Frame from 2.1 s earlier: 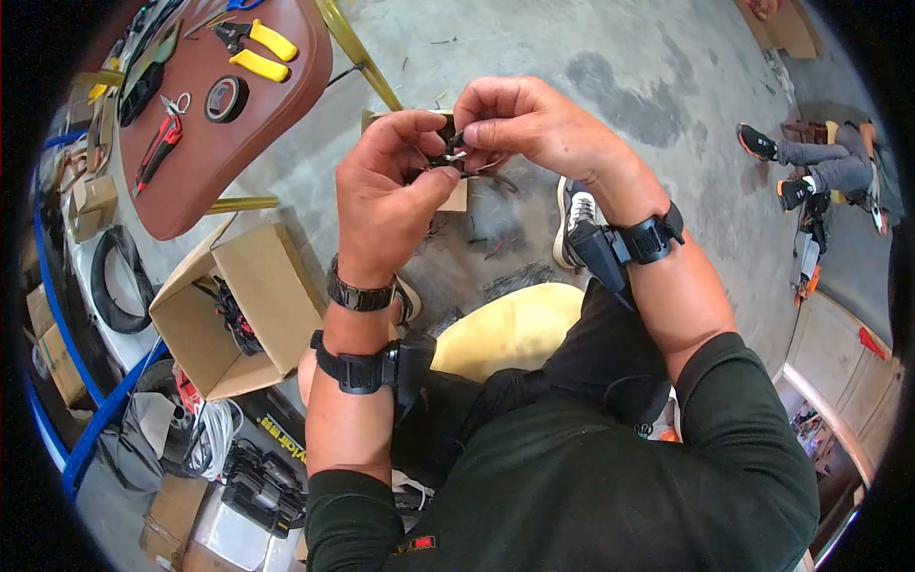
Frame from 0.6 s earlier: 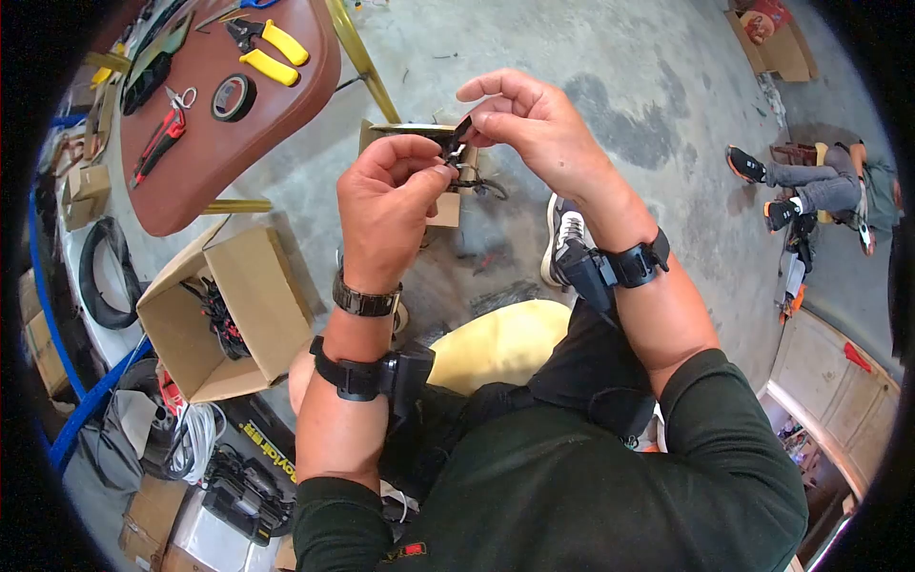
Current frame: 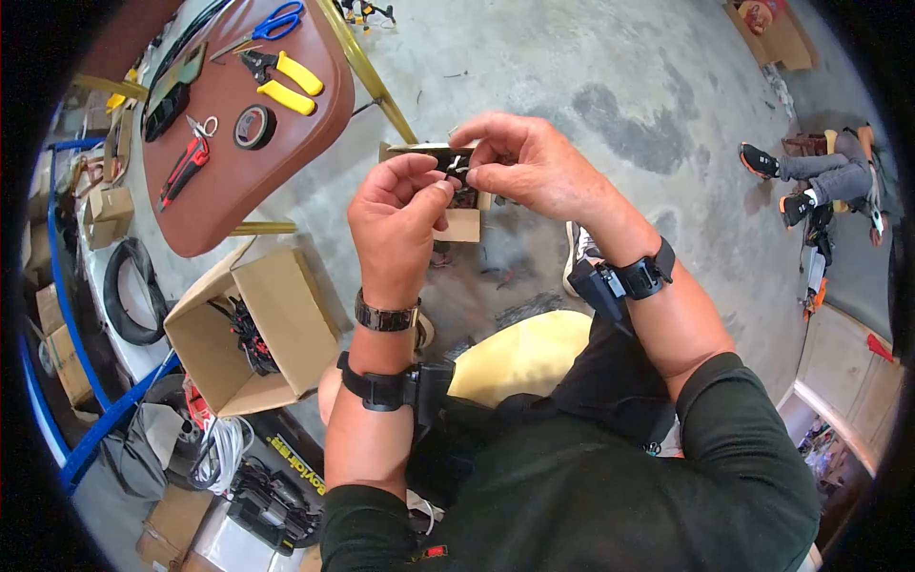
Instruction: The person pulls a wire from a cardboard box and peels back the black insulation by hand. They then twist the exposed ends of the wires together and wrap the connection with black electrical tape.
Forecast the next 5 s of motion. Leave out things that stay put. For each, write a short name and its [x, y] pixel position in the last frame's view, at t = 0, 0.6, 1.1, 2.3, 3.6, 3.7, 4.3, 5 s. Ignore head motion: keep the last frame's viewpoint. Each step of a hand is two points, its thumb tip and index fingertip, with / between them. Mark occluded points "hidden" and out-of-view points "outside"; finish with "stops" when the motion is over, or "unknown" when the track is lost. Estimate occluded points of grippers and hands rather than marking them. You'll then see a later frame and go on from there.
black cable with connectors and exposed wires: [460, 177] [454, 172] [456, 173] [450, 140] [450, 152] [450, 152] [460, 157] [466, 159]
left hand: [442, 182]/[431, 161] [429, 178]/[420, 151] [447, 187]/[440, 149] [437, 139]/[426, 113] [445, 159]/[437, 137] [446, 160]/[440, 137] [450, 163]/[445, 131] [456, 165]/[453, 134]
right hand: [473, 178]/[457, 153] [485, 141]/[465, 138] [479, 150]/[448, 123] [464, 136]/[460, 132] [466, 143]/[465, 131] [466, 144]/[466, 138] [473, 138]/[465, 129] [483, 132]/[467, 124]

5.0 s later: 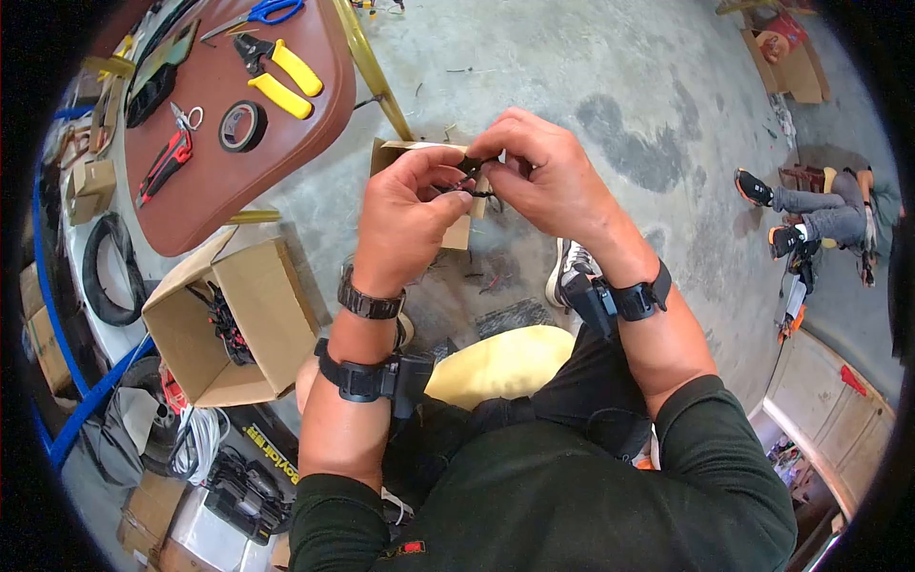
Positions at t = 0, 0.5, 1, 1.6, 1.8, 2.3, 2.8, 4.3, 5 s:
black cable with connectors and exposed wires: [475, 189] [474, 183] [487, 202] [475, 178] [475, 175] [469, 168] [477, 167] stops
left hand: [463, 193]/[462, 157] [463, 188]/[457, 185] [482, 214]/[472, 207] [455, 182]/[452, 182] [456, 176]/[452, 175] [459, 180]/[458, 165] [460, 173]/[462, 161] [450, 164]/[469, 168] [452, 163]/[460, 161]
right hand: [497, 161]/[481, 153] [493, 166]/[475, 143] [494, 163]/[482, 145] [503, 176]/[487, 160] [504, 183]/[490, 169] [498, 167]/[494, 156] [499, 163]/[502, 167] [500, 162]/[491, 153] [496, 169]/[492, 163]

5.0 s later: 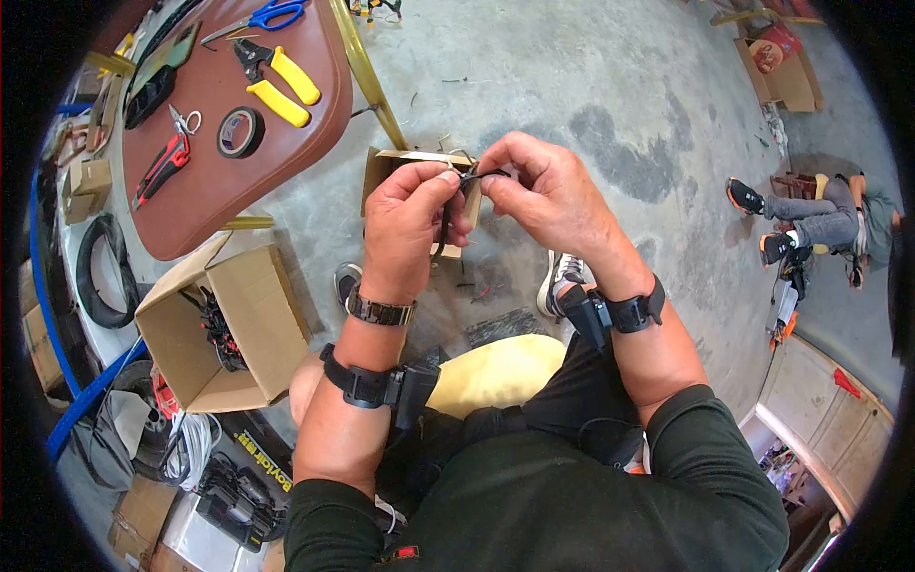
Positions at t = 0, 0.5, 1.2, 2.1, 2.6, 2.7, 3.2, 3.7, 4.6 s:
black cable with connectors and exposed wires: [470, 177] [465, 180] [453, 179] [461, 181] [486, 209] [487, 211] [488, 217] [471, 193] [465, 175]
left hand: [447, 174]/[455, 173] [431, 177]/[432, 174] [418, 168]/[435, 166] [444, 175]/[450, 167] [468, 198]/[480, 194] [467, 197]/[479, 195] [464, 205]/[472, 206] [447, 181]/[462, 181] [457, 187]/[450, 160]
right hand: [490, 180]/[486, 174] [502, 186]/[505, 178] [491, 193]/[490, 183] [489, 181]/[481, 163] [483, 188]/[478, 187] [484, 191]/[483, 190] [487, 199]/[493, 190] [495, 158]/[500, 148] [500, 177]/[502, 167]

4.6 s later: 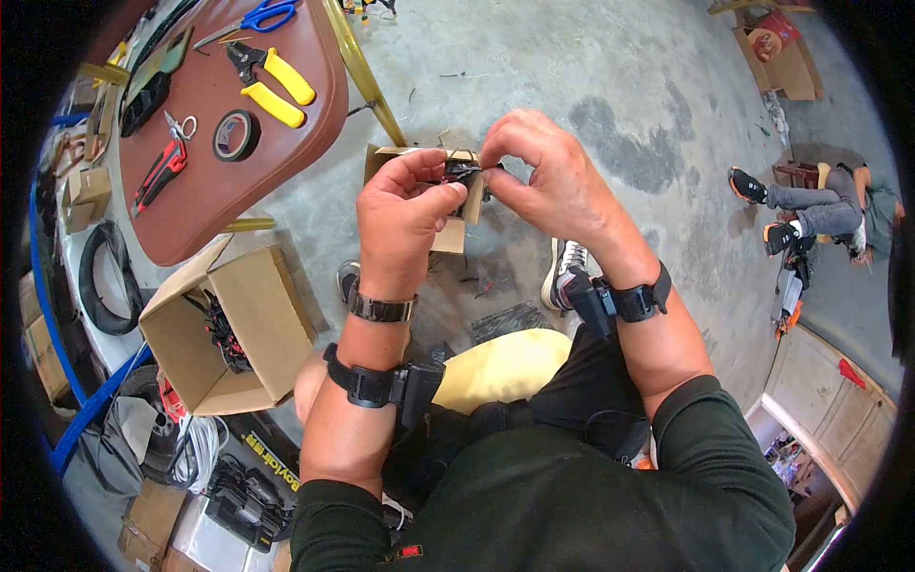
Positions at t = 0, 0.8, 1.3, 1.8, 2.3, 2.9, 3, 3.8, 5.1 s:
black cable with connectors and exposed wires: [463, 170] [457, 167] [460, 176] [467, 184] [480, 186] [472, 196] [473, 195] [482, 186] [502, 249]
left hand: [456, 183]/[448, 156] [449, 183]/[441, 149] [439, 176]/[439, 148] [451, 184]/[443, 150] [464, 199]/[462, 158] [463, 198]/[460, 164] [461, 194]/[460, 168] [480, 196]/[478, 188] [488, 257]/[491, 253]
right hand: [499, 171]/[501, 161] [487, 162]/[480, 155] [476, 177]/[473, 171] [486, 176]/[486, 150] [497, 186]/[480, 173] [486, 188]/[482, 182] [485, 188]/[484, 182] [501, 164]/[503, 159] [505, 145]/[502, 136]

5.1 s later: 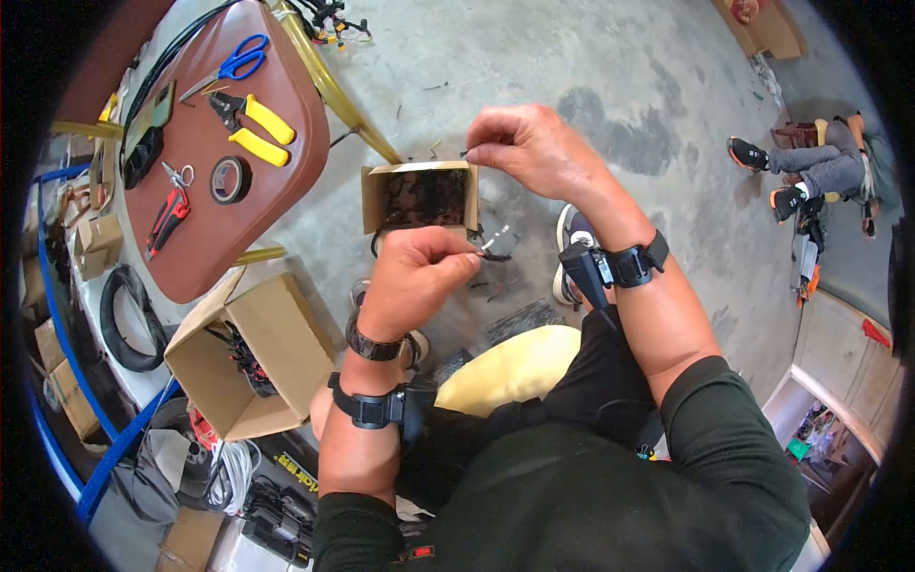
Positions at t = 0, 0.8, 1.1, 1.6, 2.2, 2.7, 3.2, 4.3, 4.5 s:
black cable with connectors and exposed wires: [486, 253] [437, 209] [424, 198] [432, 205] [445, 203] [438, 215] [434, 222] [485, 199] [488, 194]
left hand: [473, 263]/[476, 259] [404, 242]/[409, 236] [365, 216]/[374, 209] [394, 228]/[401, 216] [416, 232]/[410, 208] [421, 235]/[405, 206] [417, 238]/[401, 206] [484, 249]/[492, 235] [495, 250]/[497, 241]
right hand: [476, 153]/[473, 144] [439, 147]/[431, 157] [444, 157]/[422, 169] [448, 203]/[443, 194] [455, 195]/[463, 208] [446, 205]/[452, 217] [445, 216]/[448, 220] [492, 177]/[473, 176] [496, 160]/[470, 167]

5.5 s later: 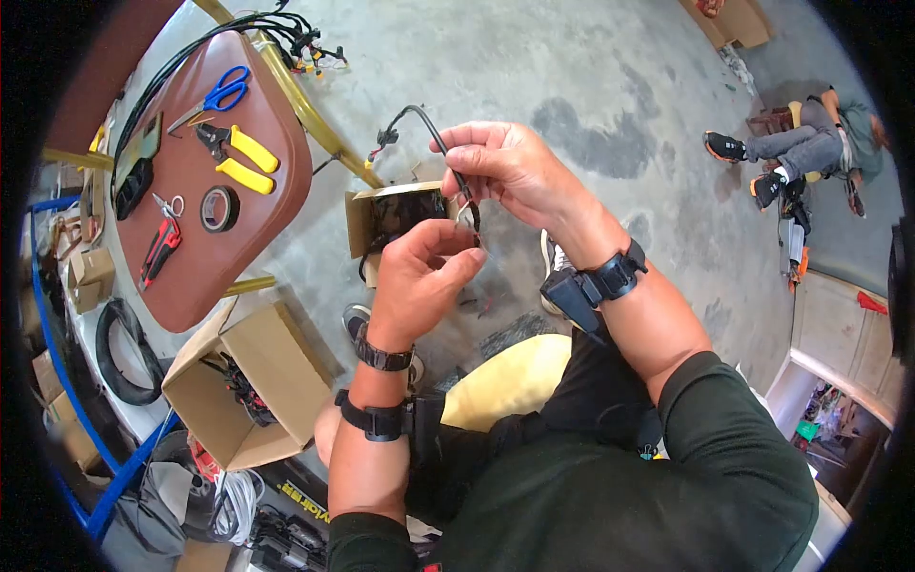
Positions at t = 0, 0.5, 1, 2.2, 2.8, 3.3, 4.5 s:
black cable with connectors and exposed wires: [453, 169] [433, 157] [433, 156] [434, 163] [440, 164] [446, 161] [420, 167]
left hand: [475, 253]/[472, 240] [446, 204]/[440, 193] [425, 201]/[423, 189] [443, 211]/[442, 202] [395, 193]/[395, 187] [437, 199]/[454, 190] [405, 187]/[419, 178]
right hand: [452, 154]/[434, 150] [434, 163]/[429, 149] [428, 157]/[427, 145] [430, 163]/[426, 150] [434, 164]/[432, 151] [445, 125]/[440, 106] [423, 167]/[418, 172]

